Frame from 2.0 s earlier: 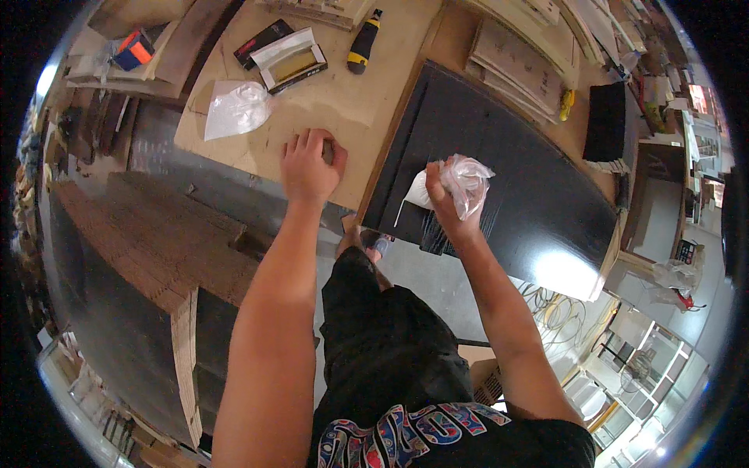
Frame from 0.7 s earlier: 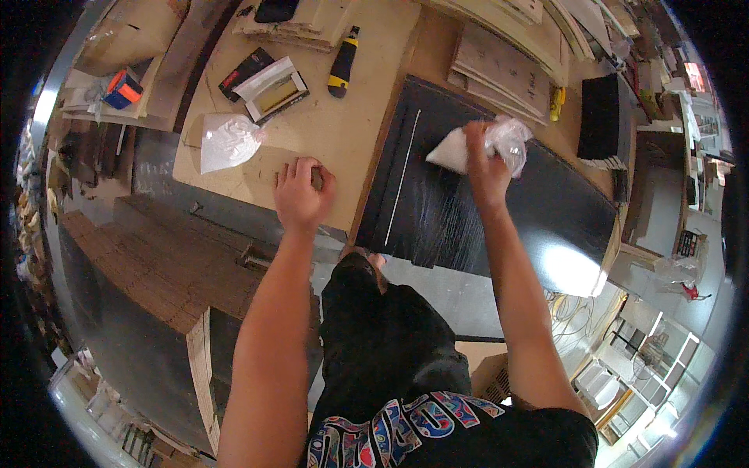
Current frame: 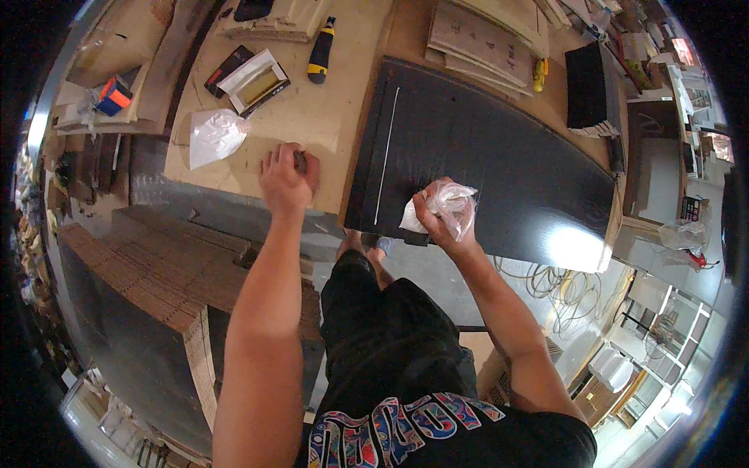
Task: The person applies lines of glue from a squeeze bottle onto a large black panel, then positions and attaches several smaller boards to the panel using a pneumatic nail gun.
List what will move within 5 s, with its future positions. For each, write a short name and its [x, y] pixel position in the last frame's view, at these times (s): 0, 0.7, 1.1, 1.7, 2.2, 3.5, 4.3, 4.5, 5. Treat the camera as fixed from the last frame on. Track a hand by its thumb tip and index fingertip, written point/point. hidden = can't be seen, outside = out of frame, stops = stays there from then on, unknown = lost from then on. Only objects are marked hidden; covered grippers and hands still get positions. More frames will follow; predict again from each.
clear plastic bag of white glue: [442, 209] [453, 153] [458, 103] [475, 123] [463, 217] [478, 107] [485, 198] [479, 217] [478, 212]
right hand: [413, 201]/[425, 200] [427, 139]/[435, 143] [436, 88]/[441, 90] [457, 107]/[460, 110] [437, 206]/[446, 212] [460, 92]/[464, 91] [465, 184]/[469, 187] [457, 205]/[464, 209] [457, 200]/[462, 201]

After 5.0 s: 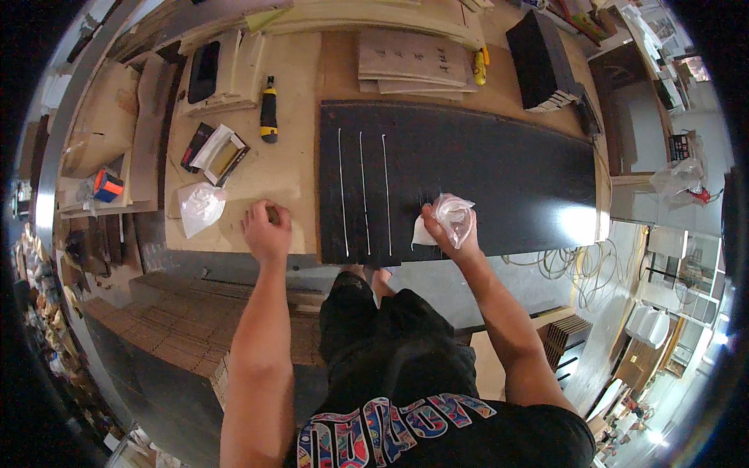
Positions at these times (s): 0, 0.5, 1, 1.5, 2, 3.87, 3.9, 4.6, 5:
clear plastic bag of white glue: [446, 221] [445, 161] [441, 113] [463, 150] [475, 232] [479, 116] [483, 119] [270, 190] [257, 186]
left hand: [276, 208]/[270, 205] [277, 209]/[272, 208] [282, 213]/[274, 210] [279, 212]/[271, 209] [273, 209]/[266, 205] [281, 213]/[271, 208] [282, 212]/[272, 207] [285, 191]/[267, 187] [263, 186]/[242, 188]
right hand: [422, 215]/[429, 214] [424, 155]/[429, 153] [424, 110]/[429, 108] [449, 138]/[450, 141] [449, 220]/[456, 226] [467, 108]/[465, 109] [476, 108]/[471, 108] [311, 224]/[308, 215] [432, 218]/[415, 213]

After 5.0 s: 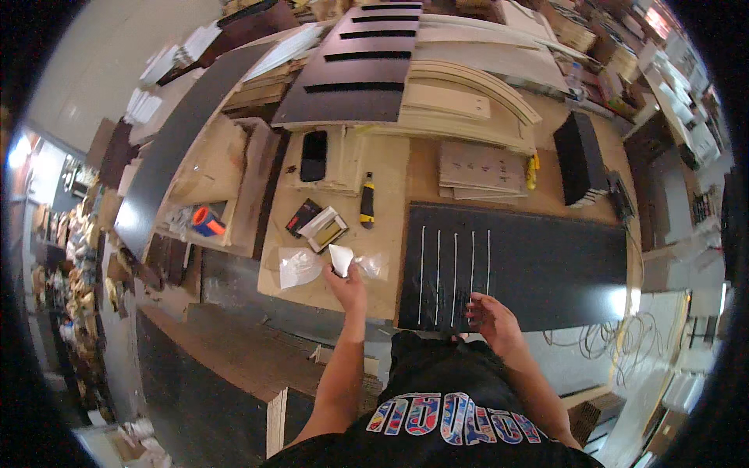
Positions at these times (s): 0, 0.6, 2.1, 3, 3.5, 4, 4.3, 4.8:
clear plastic bag of white glue: [349, 261] [321, 260] [314, 254] stops
narrow black board strip: [489, 274] [483, 273] [626, 278] [621, 278] [610, 279] [610, 281] [617, 275] [613, 275]
left hand: [351, 261]/[331, 259] [336, 258]/[315, 269] [635, 232]/[627, 225] [609, 239]/[607, 227] [594, 244]/[595, 235] [593, 246]/[594, 233] [598, 304]/[601, 265] [597, 326]/[605, 306]
right hand: [485, 299]/[473, 295] [485, 299]/[486, 294] [604, 331]/[597, 323] [607, 324]/[617, 317] [597, 326]/[606, 319] [594, 327]/[605, 319] [609, 323]/[622, 311] [608, 203]/[609, 195]

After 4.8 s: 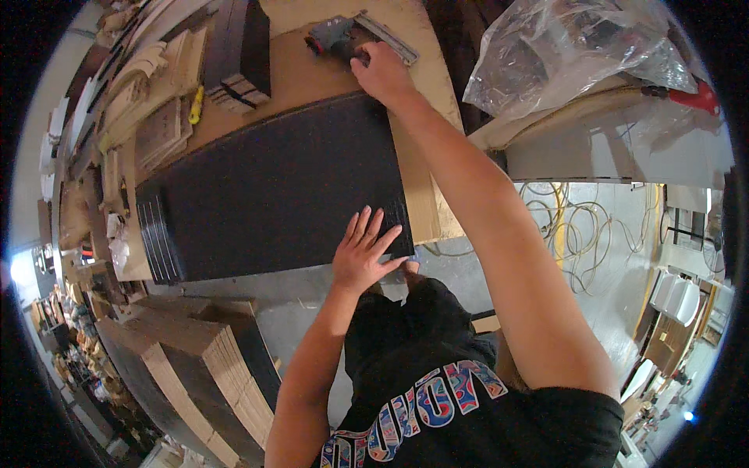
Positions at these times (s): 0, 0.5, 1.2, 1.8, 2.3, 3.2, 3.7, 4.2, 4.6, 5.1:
gray pneumatic nail gun: [349, 39] [349, 39] [349, 39] [349, 39] [349, 39] [349, 39] [349, 39] [349, 39] [350, 39] [438, 54]
left hand: [403, 257]/[400, 226] [394, 260]/[387, 232] [385, 253]/[385, 225] [384, 247]/[383, 219] [386, 243]/[384, 215] [394, 238]/[391, 211] [392, 239]/[392, 210] [395, 242]/[392, 213] [402, 250]/[398, 222] [408, 250]/[404, 216]
right hand: [355, 65]/[366, 53] [384, 152]/[394, 142] [379, 146]/[386, 144] [374, 138]/[382, 135] [396, 186]/[395, 176] [412, 244]/[412, 234] [413, 244]/[413, 234] [426, 235]/[425, 223] [347, 59]/[358, 27] [431, 77]/[442, 30]

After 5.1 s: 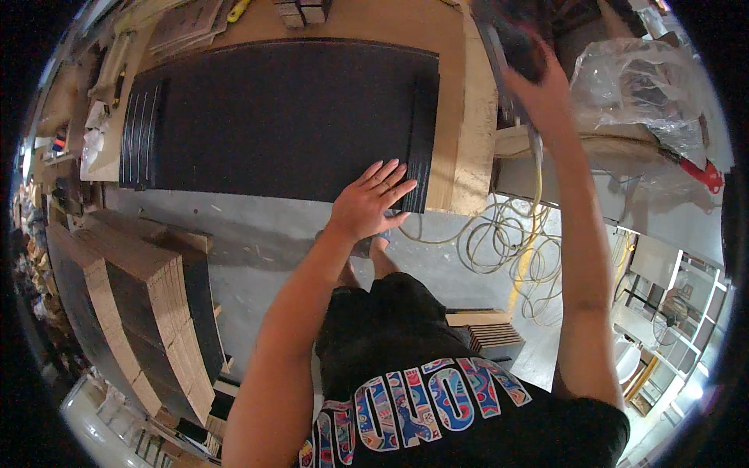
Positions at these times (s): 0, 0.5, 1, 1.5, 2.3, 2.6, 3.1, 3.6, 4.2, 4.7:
narrow black board strip: [420, 140] [428, 136] [431, 134] [432, 133] [414, 141] [406, 152] [401, 150] [404, 154] [416, 154] [417, 155]
gray pneumatic nail gun: [515, 49] [457, 241] [449, 236] [451, 237] [451, 271] [409, 291] [379, 275] [396, 283] [443, 270] [440, 267]
left hand: [405, 216]/[415, 181] [412, 211]/[421, 177] [415, 211]/[424, 178] [417, 210]/[426, 178] [385, 217]/[415, 172] [386, 161]/[426, 147] [387, 151]/[417, 135] [391, 154]/[422, 138] [402, 139]/[429, 135] [401, 139]/[427, 136]
right hand: [501, 64]/[523, 34] [448, 270]/[446, 246] [440, 263]/[440, 246] [441, 266]/[442, 248] [434, 302]/[444, 290] [392, 323]/[401, 299] [360, 299]/[385, 284] [374, 311]/[396, 289] [418, 300]/[423, 293] [416, 291]/[421, 287]

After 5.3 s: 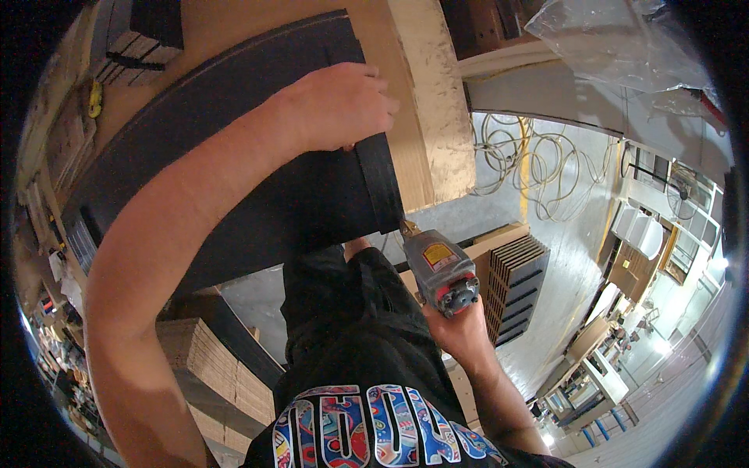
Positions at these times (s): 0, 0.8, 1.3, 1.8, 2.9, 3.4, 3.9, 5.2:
narrow black board strip: [372, 147] [366, 135] [367, 125] [374, 128] [374, 130] [374, 130] [373, 128] [371, 145]
gray pneumatic nail gun: [440, 271] [440, 264] [438, 189] [418, 104] [419, 105] [441, 108] [442, 105] [435, 251]
left hand: [345, 133]/[377, 119] [337, 102]/[371, 83] [333, 78]/[369, 61] [340, 75]/[374, 64] [351, 69]/[371, 64] [353, 66]/[377, 68] [354, 64]/[409, 26] [377, 144]/[388, 123]
right hand: [425, 304]/[430, 295] [432, 303]/[434, 292] [430, 237]/[434, 238] [401, 154]/[410, 163] [405, 158]/[408, 155] [423, 153]/[428, 162] [425, 148]/[435, 156] [416, 284]/[420, 269]

